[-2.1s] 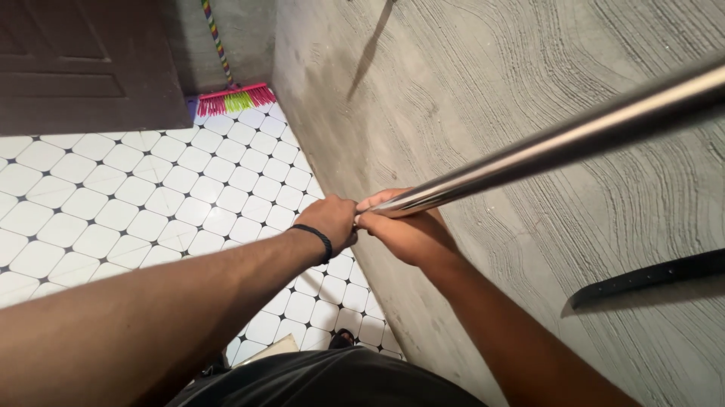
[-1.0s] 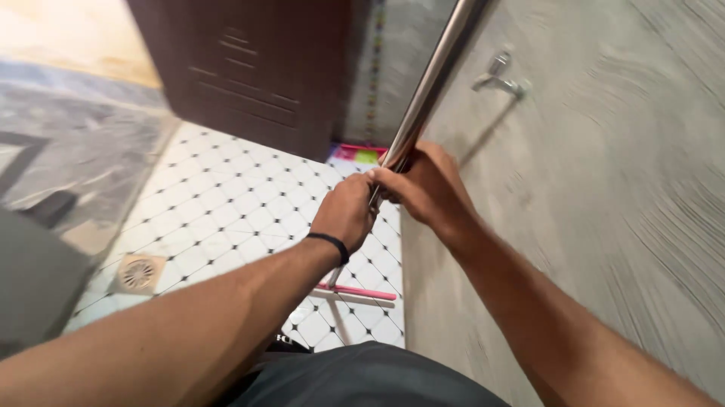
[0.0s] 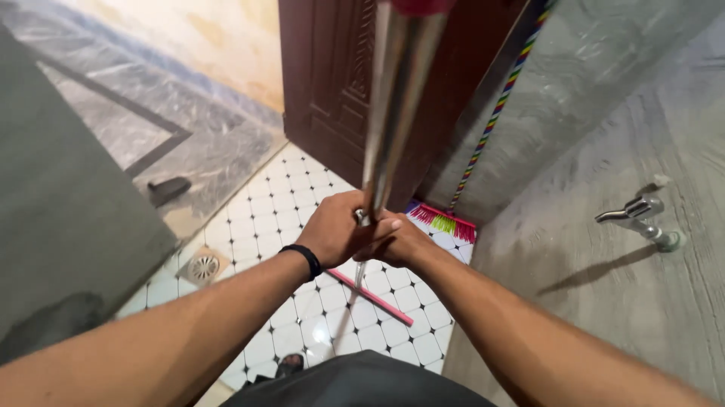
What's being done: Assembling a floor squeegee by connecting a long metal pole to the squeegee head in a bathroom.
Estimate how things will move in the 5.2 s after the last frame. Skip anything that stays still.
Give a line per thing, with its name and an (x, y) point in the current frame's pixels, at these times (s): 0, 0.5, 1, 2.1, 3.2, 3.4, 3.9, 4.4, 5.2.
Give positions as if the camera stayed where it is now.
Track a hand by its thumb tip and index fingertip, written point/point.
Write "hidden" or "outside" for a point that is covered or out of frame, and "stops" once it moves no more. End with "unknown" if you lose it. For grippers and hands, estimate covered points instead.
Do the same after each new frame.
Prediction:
pink floor squeegee with metal pole: (372, 203) (275, 235) (211, 260) (258, 197) (208, 195) (213, 186) (263, 162) (307, 202) (255, 232)
left hand: (398, 224)/(381, 223) (298, 250)/(287, 264) (230, 272)/(222, 288) (277, 208)/(276, 220) (221, 205)/(205, 214) (225, 196)/(209, 204) (277, 176)/(266, 185) (322, 213)/(306, 220) (273, 234)/(250, 250)
right hand: (357, 256)/(359, 230) (295, 269)/(318, 264) (252, 303)/(255, 297) (288, 243)/(293, 234) (228, 251)/(232, 244) (228, 246)/(236, 237) (270, 225)/(284, 216) (323, 242)/(329, 240) (276, 274)/(286, 271)

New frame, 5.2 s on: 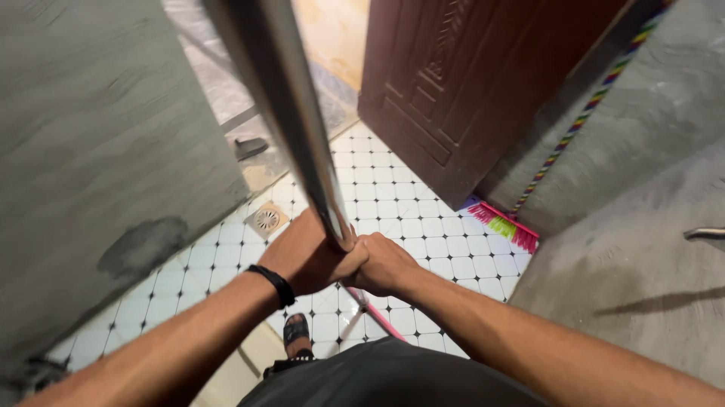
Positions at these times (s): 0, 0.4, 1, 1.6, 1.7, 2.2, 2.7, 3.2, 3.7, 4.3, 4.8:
pink floor squeegee with metal pole: (340, 233) (300, 229) (344, 205) (400, 244) (392, 250) (334, 234) (318, 236) (364, 227) (335, 253) (288, 249) (268, 219)
left hand: (363, 246)/(336, 255) (318, 251)/(297, 261) (358, 228)/(338, 237) (416, 271)/(401, 269) (409, 275)/(392, 276) (348, 263)/(331, 259) (337, 268)/(321, 269) (382, 256)/(364, 255) (366, 275)/(353, 279) (308, 265)/(304, 268) (275, 231)/(260, 251)
right hand: (349, 277)/(358, 275) (319, 281)/(320, 268) (340, 269)/(352, 261) (398, 281)/(408, 286) (393, 288)/(401, 290) (332, 298)/(342, 289) (324, 298)/(329, 292) (368, 279)/(376, 273) (354, 293)/(360, 280) (303, 300)/(307, 285) (289, 274)/(292, 261)

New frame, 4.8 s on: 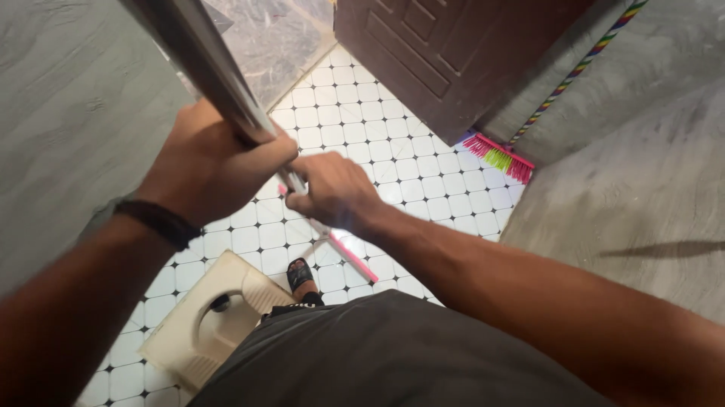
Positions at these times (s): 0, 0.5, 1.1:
pink floor squeegee with metal pole: (263, 133) (299, 130) (321, 116)
left hand: (275, 146)/(259, 171) (331, 138)/(325, 149) (370, 122)/(343, 143)
right hand: (292, 199)/(293, 186) (324, 166)/(331, 155) (327, 165)/(337, 157)

